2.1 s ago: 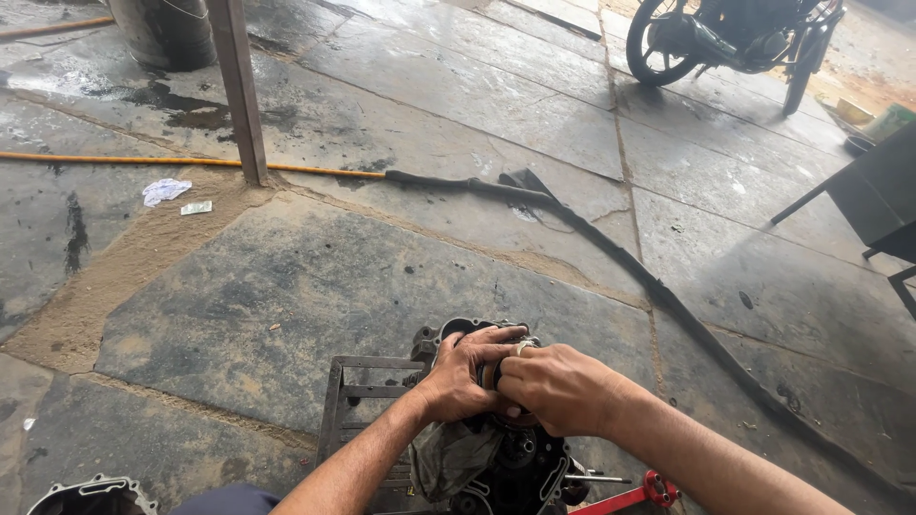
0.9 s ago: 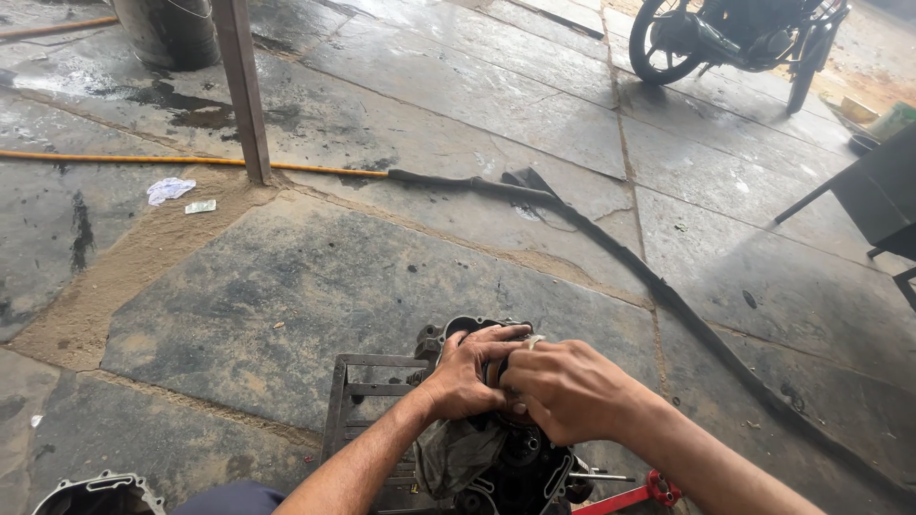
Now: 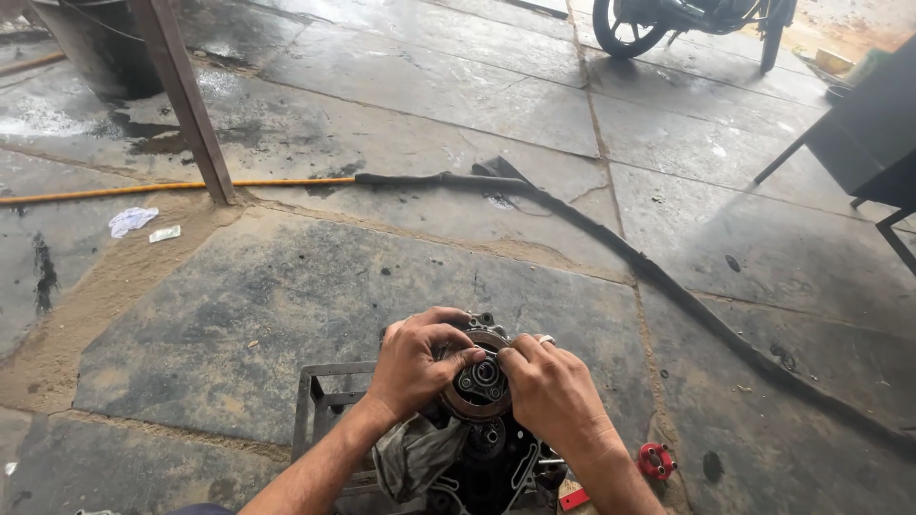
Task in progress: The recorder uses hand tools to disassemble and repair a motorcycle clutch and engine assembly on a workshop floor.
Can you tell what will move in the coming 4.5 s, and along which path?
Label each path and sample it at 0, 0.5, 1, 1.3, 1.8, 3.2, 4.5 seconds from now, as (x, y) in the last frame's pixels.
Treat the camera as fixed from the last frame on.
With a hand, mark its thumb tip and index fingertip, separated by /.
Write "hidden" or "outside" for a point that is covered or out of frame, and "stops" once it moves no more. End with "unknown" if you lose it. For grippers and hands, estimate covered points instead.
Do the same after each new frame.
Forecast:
left hand: (479, 361)/(472, 352) (481, 363)/(484, 353) (495, 417)/(487, 342) (479, 405)/(480, 336) stops

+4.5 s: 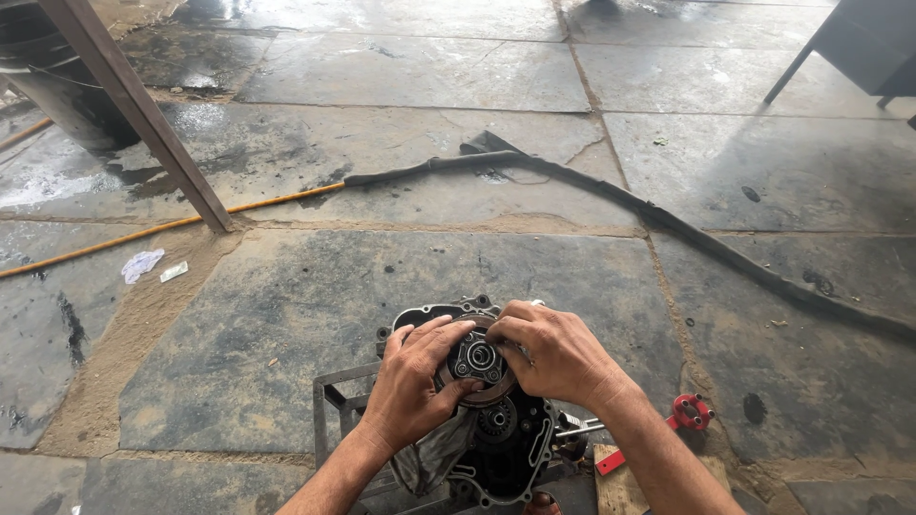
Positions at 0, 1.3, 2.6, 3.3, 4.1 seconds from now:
right hand: (506, 352)/(492, 336) (489, 382)/(504, 375) (495, 382)/(509, 377) (492, 385)/(510, 373) (496, 392)/(495, 325)

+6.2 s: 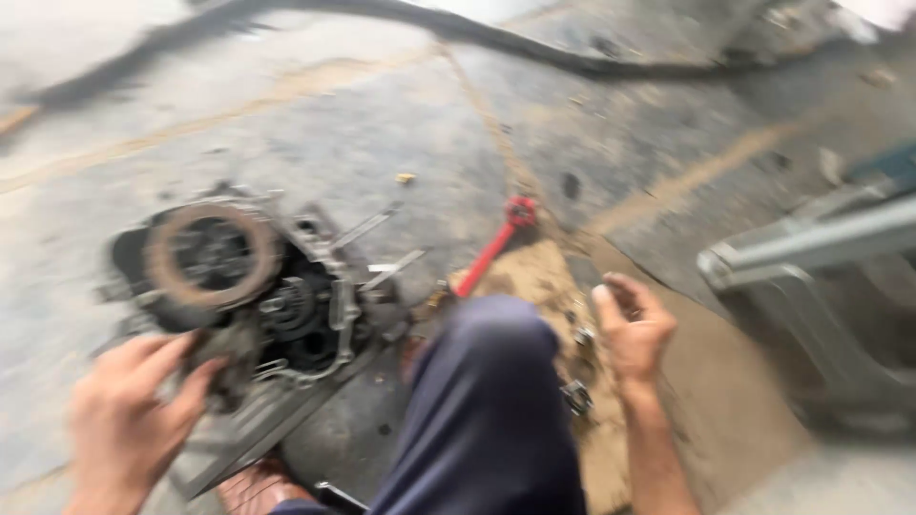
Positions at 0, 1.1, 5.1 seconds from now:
left hand: (210, 366)/(182, 335) (94, 240)/(86, 215) outside
right hand: (597, 294)/(605, 281) (171, 251)/(195, 215) (458, 275)/(469, 287)

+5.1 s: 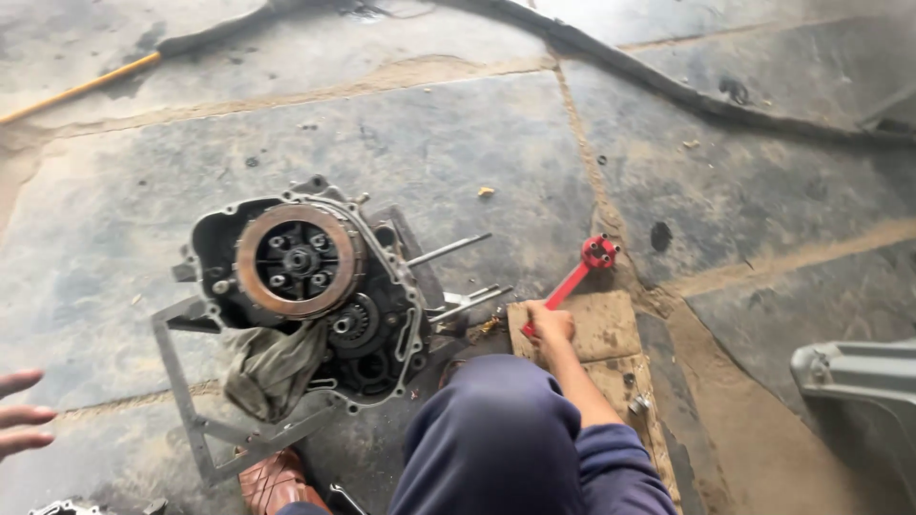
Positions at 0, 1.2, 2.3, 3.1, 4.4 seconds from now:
red clutch holder tool: (567, 288) (329, 351) (298, 345) (259, 326) (337, 334)
left hand: (17, 414)/(31, 385) (270, 406)/(298, 358) (243, 397)/(264, 353) (235, 385)/(277, 417) (298, 374)/(357, 381)
right hand: (527, 303)/(535, 317) (306, 416)/(290, 428) (269, 395)/(251, 414) outside/(516, 491) (589, 447)/(591, 442)

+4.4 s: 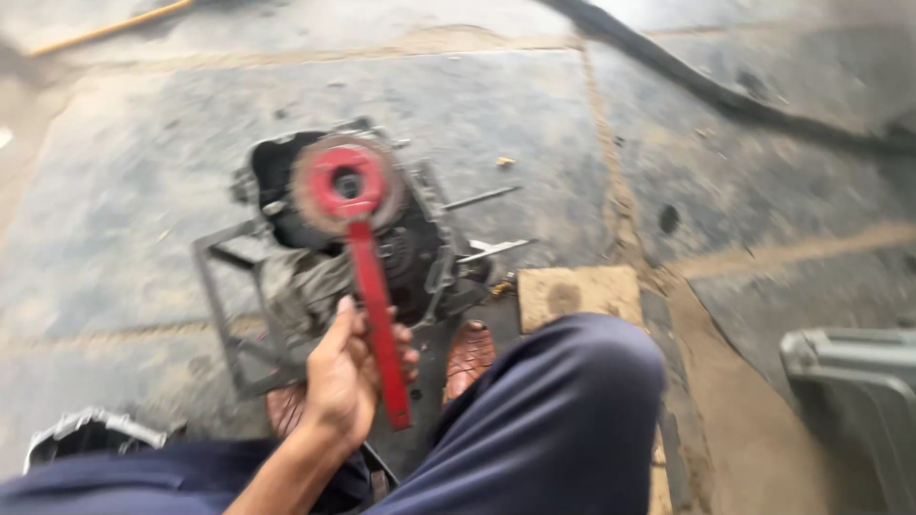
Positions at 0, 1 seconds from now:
left hand: (337, 299)/(387, 312) (369, 325)/(405, 321)
right hand: (581, 410)/(583, 407) (372, 188)/(385, 169)

